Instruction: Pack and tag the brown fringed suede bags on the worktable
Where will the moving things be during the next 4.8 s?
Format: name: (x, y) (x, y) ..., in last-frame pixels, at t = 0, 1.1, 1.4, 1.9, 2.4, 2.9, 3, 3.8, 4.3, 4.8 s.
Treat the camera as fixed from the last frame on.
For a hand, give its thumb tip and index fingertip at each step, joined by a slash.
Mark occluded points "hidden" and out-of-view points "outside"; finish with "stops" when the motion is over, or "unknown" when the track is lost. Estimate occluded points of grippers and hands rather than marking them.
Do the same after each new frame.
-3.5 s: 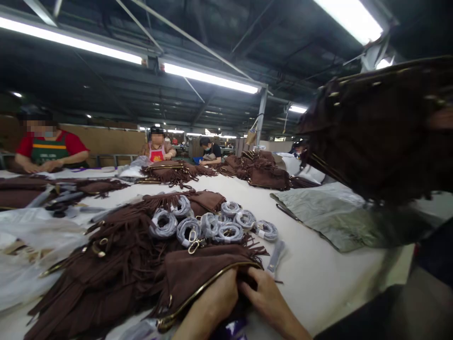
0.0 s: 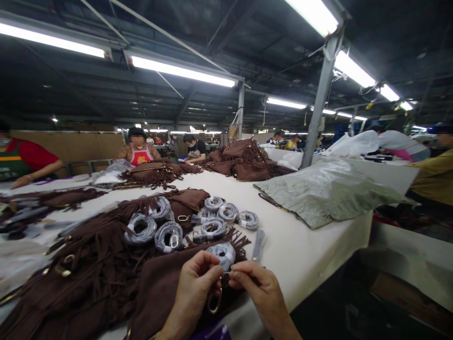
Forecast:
brown fringed suede bag: (173, 291) (173, 291) (173, 291) (173, 291) (173, 291) (189, 289) (188, 291) (193, 289) (191, 294) (183, 290)
coiled strap in plastic wrap: (221, 256) (219, 255) (218, 256) (219, 255) (219, 256) (220, 249) (236, 234) (196, 337) hidden hidden
left hand: (227, 267)/(218, 266) (227, 271)/(229, 284) (226, 273)/(227, 290) (230, 280)/(228, 298) (229, 286)/(230, 301) (182, 300)/(190, 299) (185, 278)/(186, 288) (163, 313)/(191, 274) (176, 269)/(177, 279) outside/(128, 333)
right hand: (233, 273)/(229, 275) (232, 271)/(231, 276) (230, 274)/(229, 283) (233, 280)/(235, 293) (233, 282)/(236, 295) (232, 259)/(224, 258) (246, 258)/(233, 249) outside (206, 307)/(202, 310) (220, 300)/(207, 296)

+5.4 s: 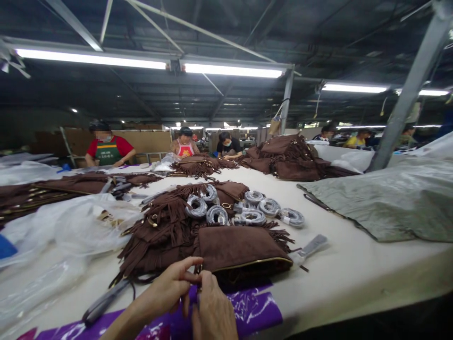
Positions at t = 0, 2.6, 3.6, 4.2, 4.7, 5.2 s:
brown paper hang tag with string: hidden hidden (119, 208) (201, 253) (297, 309) (357, 330)
left hand: (185, 295)/(203, 266) (119, 251)/(127, 239) (107, 226)/(97, 212) (182, 239)/(178, 251) (284, 289)/(286, 302) (282, 262)/(297, 243)

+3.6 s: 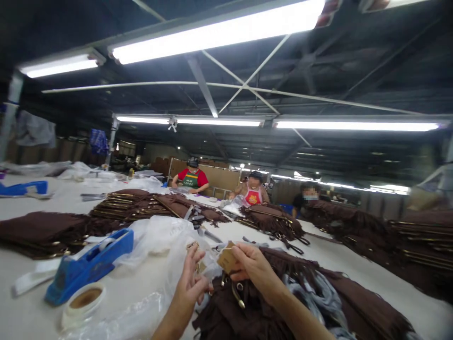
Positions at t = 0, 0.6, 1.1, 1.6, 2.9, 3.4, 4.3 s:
brown paper hang tag with string: (227, 259) outside hidden hidden hidden hidden hidden
left hand: (209, 274)/(200, 246) outside unknown

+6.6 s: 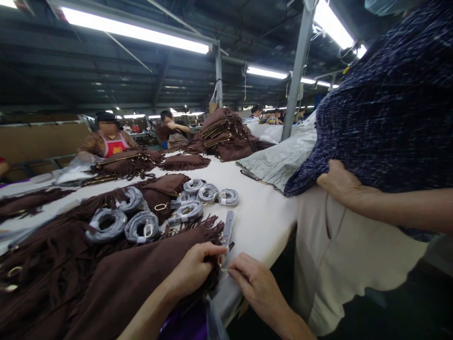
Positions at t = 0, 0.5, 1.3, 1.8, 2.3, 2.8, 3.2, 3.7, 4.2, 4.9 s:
brown fringed suede bag: (145, 283) (146, 282) (148, 282) (146, 283) (136, 286) stops
brown paper hang tag with string: (243, 307) hidden hidden hidden (235, 303) (241, 291) (241, 289) (231, 295) (230, 306) (215, 263)
left hand: (207, 270)/(229, 257) (208, 277)/(230, 260) (215, 267)/(218, 272) (210, 270)/(218, 274) (202, 258)/(202, 263) (212, 266)/(215, 269) (211, 264)/(215, 269) (213, 265)/(211, 265) (211, 264)/(206, 265) (208, 265)/(212, 269)
right hand: (230, 269)/(230, 280) (226, 270)/(223, 279) (224, 273)/(221, 282) (217, 266)/(227, 271) (220, 260)/(220, 263) (214, 252)/(218, 258) (215, 253)/(218, 258) (226, 272)/(220, 270) (233, 296)/(218, 293) (222, 253)/(217, 249)

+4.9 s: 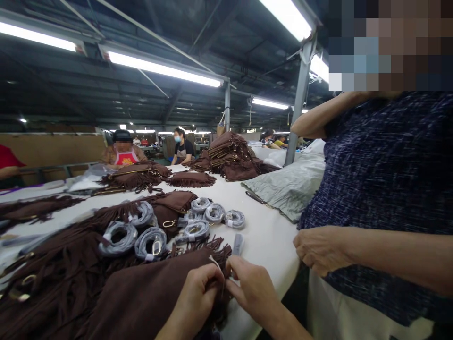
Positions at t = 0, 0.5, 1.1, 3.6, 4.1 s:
brown fringed suede bag: (152, 297) (152, 297) (148, 312) hidden hidden
brown paper hang tag with string: (224, 288) (229, 300) (221, 316) hidden hidden
coiled strap in plastic wrap: (151, 245) (151, 245) (151, 245) (193, 261) (185, 255)
left hand: (218, 289)/(222, 293) (220, 295)/(221, 282) (226, 293)/(217, 250) (192, 268)/(195, 259) outside
right hand: (231, 277)/(225, 272) (230, 281)/(230, 291) (223, 306)/(226, 308) unknown

